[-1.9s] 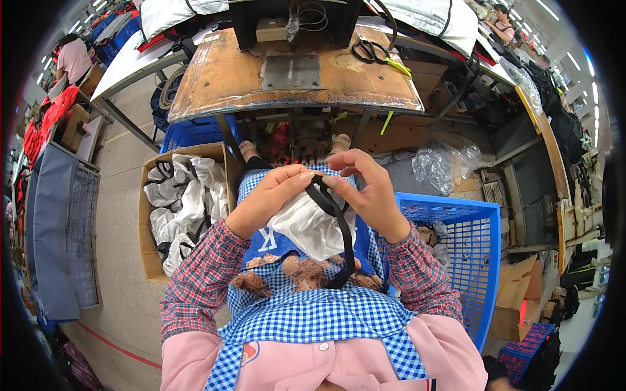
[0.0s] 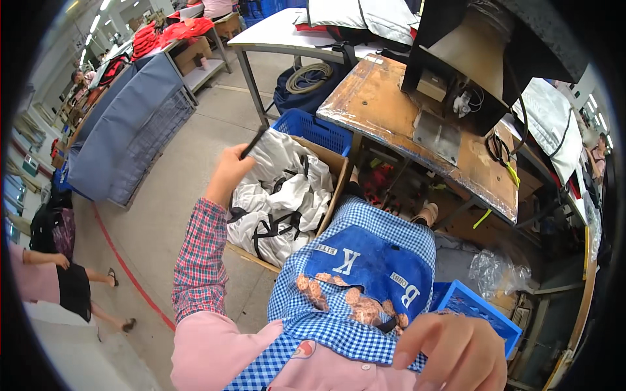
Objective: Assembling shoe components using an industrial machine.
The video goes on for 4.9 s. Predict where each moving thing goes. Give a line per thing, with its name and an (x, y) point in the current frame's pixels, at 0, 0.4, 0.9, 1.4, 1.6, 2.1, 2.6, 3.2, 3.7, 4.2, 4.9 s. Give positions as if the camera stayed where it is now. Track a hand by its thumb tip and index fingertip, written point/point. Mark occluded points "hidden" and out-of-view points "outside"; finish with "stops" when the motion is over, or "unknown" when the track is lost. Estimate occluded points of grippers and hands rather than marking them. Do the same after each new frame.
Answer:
white fabric shoe piece with black trim: (272, 152) (342, 232) (362, 254) (383, 239) (395, 207) (409, 144) (418, 120) (418, 120) (416, 119) (417, 121) (404, 171)
left hand: (250, 158)/(256, 153) (315, 221)/(333, 218) (388, 245)/(389, 220) (402, 233)/(407, 219) (410, 194)/(417, 192) (416, 129)/(420, 135) (427, 109)/(425, 115) (427, 104)/(426, 112) (425, 109)/(429, 113) (426, 110)/(434, 109) (412, 158)/(426, 156)
right hand: outside (383, 239)/(379, 209) (385, 229)/(387, 218) (420, 219)/(421, 208) (443, 192)/(443, 187) (455, 140)/(452, 141) (458, 120)/(455, 122) (460, 118)/(455, 120) (461, 117)/(455, 120) (463, 117)/(455, 121) (444, 155)/(434, 156)

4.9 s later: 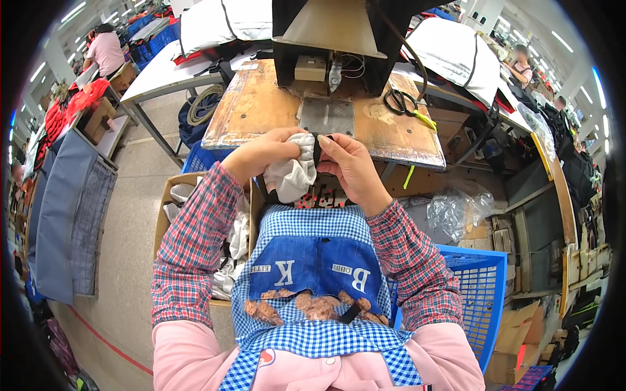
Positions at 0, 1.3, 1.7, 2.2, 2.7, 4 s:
white fabric shoe piece with black trim: (292, 171) (297, 178) (309, 141) (315, 127) stops
left hand: (296, 155)/(313, 145) (316, 146)/(315, 149) (318, 107)/(319, 110) (319, 94)/(322, 98) stops
right hand: (326, 138)/(316, 144) (333, 140)/(332, 149) (338, 105)/(334, 113) (339, 93)/(337, 99) (341, 93)/(338, 97) (348, 89)/(344, 94)

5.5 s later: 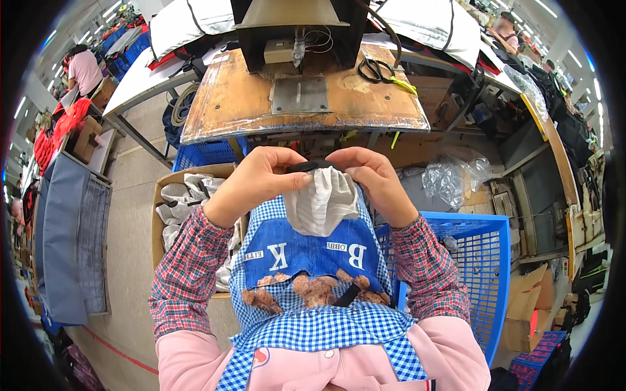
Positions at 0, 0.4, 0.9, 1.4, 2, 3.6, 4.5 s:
white fabric shoe piece with black trim: (320, 197) (406, 232) hidden hidden hidden hidden hidden
white fabric shoe piece with black trim: hidden hidden (207, 219) (191, 200) (189, 194) (291, 231) (287, 236)
left hand: (309, 181)/(308, 173) (247, 182)/(249, 167) (199, 222)/(192, 219) (185, 207)/(183, 205) (180, 204)/(184, 199) (283, 220)/(267, 213) (302, 218)/(297, 201)
right hand: (347, 170)/(331, 159) (412, 223)/(415, 215) (394, 214)/(395, 207) outside outside (304, 212)/(295, 204) (309, 209)/(302, 198)

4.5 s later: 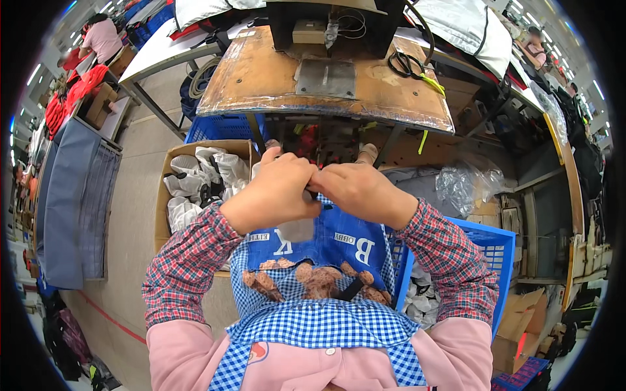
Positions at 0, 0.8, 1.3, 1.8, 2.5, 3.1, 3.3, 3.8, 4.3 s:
white fabric shoe piece with black trim: (297, 223) (292, 105) (290, 79) (288, 77) (289, 77) (292, 80) (291, 82) (302, 143) (312, 149)
left hand: (315, 206)/(311, 187) (310, 85)/(310, 88) (297, 74)/(304, 67) (301, 59)/(308, 62) (303, 54)/(317, 52) (301, 56)/(317, 52) (300, 58)/(316, 53) (309, 120)/(322, 113) (307, 141)/(304, 126)
right hand: (324, 197)/(317, 185) (340, 78)/(340, 78) (337, 56)/(335, 59) (335, 52)/(335, 53) (337, 51)/(334, 54) (337, 50)/(333, 57) (337, 52)/(332, 59) (330, 105)/(322, 110) (314, 122)/(312, 131)

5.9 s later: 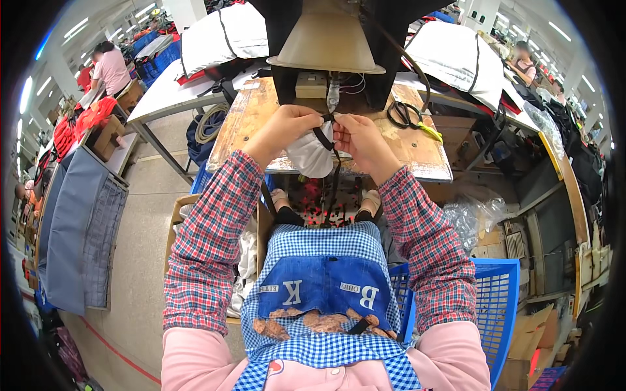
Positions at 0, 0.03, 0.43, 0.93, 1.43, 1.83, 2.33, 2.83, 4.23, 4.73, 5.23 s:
white fabric shoe piece with black trim: (312, 152) (312, 152) (314, 151) (314, 150) (315, 149) (296, 176) (301, 177) (305, 155) (392, 239) hidden hidden
left hand: (320, 120)/(321, 122) (320, 120)/(320, 122) (321, 118)/(321, 120) (320, 115)/(322, 119) (319, 114)/(322, 118) (294, 150)/(303, 147) (302, 155)/(313, 150) (311, 126)/(315, 123) (308, 200)/(312, 190) (217, 260)/(208, 253) (220, 234)/(211, 225)
right hand: (338, 115)/(335, 125) (338, 115)/(335, 125) (340, 113)/(337, 122) (340, 112)/(337, 121) (343, 111)/(338, 118) (344, 152)/(342, 148) (328, 157)/(325, 158) (336, 128)/(333, 134) (401, 230)/(398, 222) (430, 274)/(435, 261) (362, 272)/(361, 259)

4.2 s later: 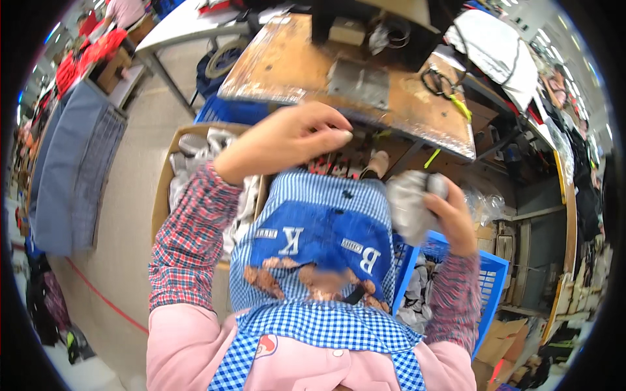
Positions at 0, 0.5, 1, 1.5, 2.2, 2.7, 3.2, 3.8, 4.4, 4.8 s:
white fabric shoe piece with black trim: hidden hidden (218, 167) (262, 198) (288, 250) (301, 225) (294, 217) (323, 110) (331, 77) (329, 75)
left hand: (339, 139)/(343, 131) (213, 197)/(205, 188) (222, 168)/(213, 157) (310, 214)/(312, 182) (319, 232)/(314, 189) (320, 213)/(320, 196) (317, 205)/(333, 192) (339, 91)/(343, 96) (344, 60)/(334, 64) (342, 59)/(337, 63)
right hand: (425, 196)/(421, 188) (432, 251)/(439, 239) (373, 232)/(374, 218) (314, 202)/(309, 193) (314, 221)/(304, 204) (337, 194)/(335, 187) (356, 195)/(341, 178) (379, 94)/(379, 89) (383, 63)/(382, 58) (384, 59)/(383, 55)

